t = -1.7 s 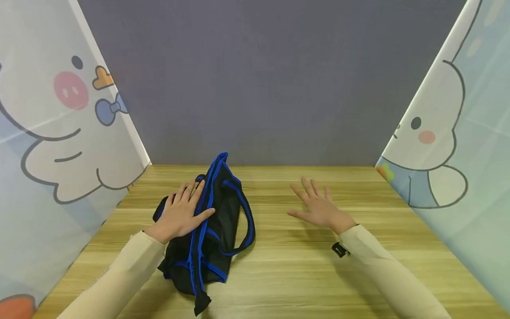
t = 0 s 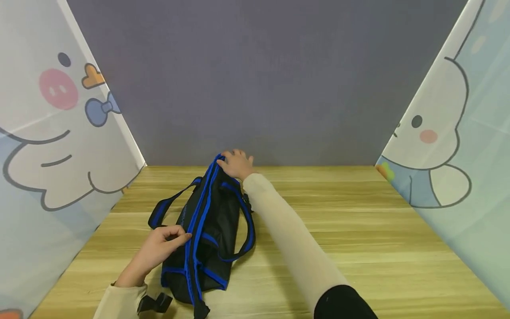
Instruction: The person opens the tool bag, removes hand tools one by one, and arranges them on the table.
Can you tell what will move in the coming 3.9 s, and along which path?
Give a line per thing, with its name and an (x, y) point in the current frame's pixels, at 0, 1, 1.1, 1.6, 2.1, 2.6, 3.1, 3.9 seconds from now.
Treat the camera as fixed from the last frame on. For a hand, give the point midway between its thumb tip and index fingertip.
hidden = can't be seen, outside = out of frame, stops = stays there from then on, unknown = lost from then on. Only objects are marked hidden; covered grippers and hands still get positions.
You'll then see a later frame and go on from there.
right hand: (216, 157) (221, 161) (219, 161) (224, 165) (223, 169) (224, 176) stops

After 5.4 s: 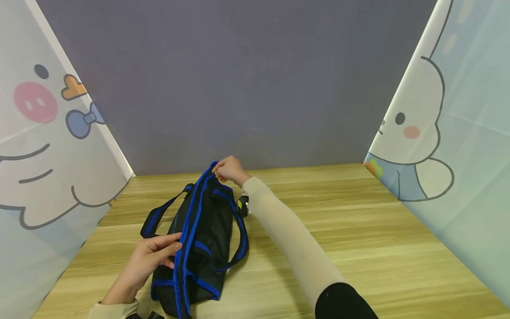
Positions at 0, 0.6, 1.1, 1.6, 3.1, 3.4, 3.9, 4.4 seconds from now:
right hand: (210, 174) (201, 181) (198, 190) (193, 200) (189, 234) (189, 238) (184, 251) (182, 261)

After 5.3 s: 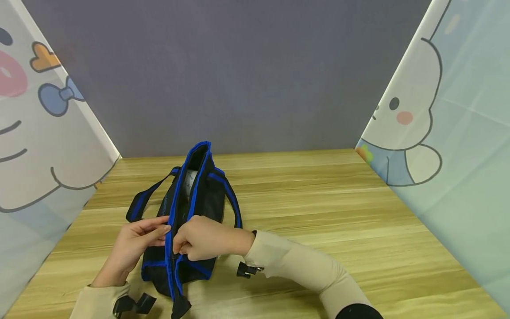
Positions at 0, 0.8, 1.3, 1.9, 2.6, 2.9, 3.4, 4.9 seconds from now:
left hand: (162, 227) (161, 227) (159, 227) (161, 234) (138, 229) (129, 227) (123, 227) (127, 224)
right hand: (173, 257) (179, 290) (178, 294) (183, 218) (217, 219) (228, 226) (236, 239) (200, 212)

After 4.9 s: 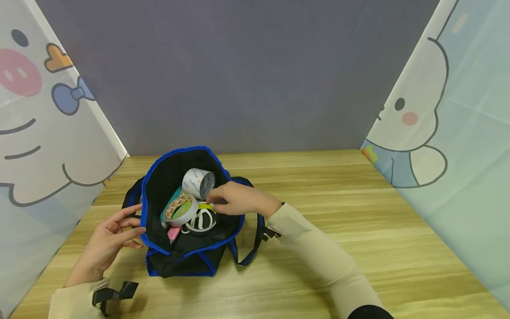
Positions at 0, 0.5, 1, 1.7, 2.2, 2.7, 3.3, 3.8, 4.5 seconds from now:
white tape roll with orange-printed core: (181, 209) (181, 209) (181, 209) (179, 210) (180, 207) (182, 192) (201, 176) (227, 164) (256, 165)
right hand: (206, 210) (187, 195) (185, 200) (184, 205) (184, 200) (190, 184) (211, 170) (239, 160) (268, 163)

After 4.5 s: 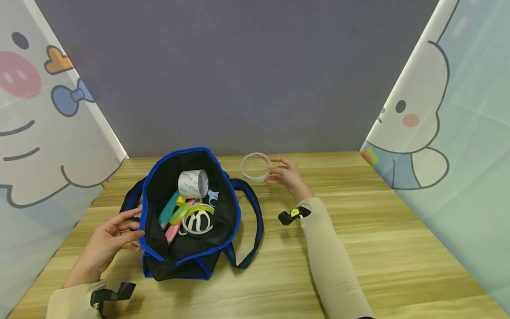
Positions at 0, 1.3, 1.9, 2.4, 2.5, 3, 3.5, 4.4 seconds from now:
white tape roll with orange-printed core: (256, 167) (267, 181) stops
right hand: (268, 165) (278, 179) (280, 180) (282, 180) (282, 179) (272, 171) (254, 166) (201, 172)

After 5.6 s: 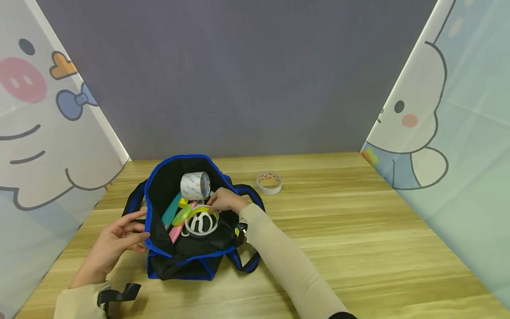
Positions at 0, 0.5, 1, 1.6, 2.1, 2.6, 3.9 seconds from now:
thin white tape ring with yellow core: (202, 220) (201, 219) (200, 219) (200, 214) (199, 209) (205, 199) (255, 176)
right hand: (203, 214) (201, 211) (199, 209) (198, 203) (201, 199) (210, 191) (265, 169)

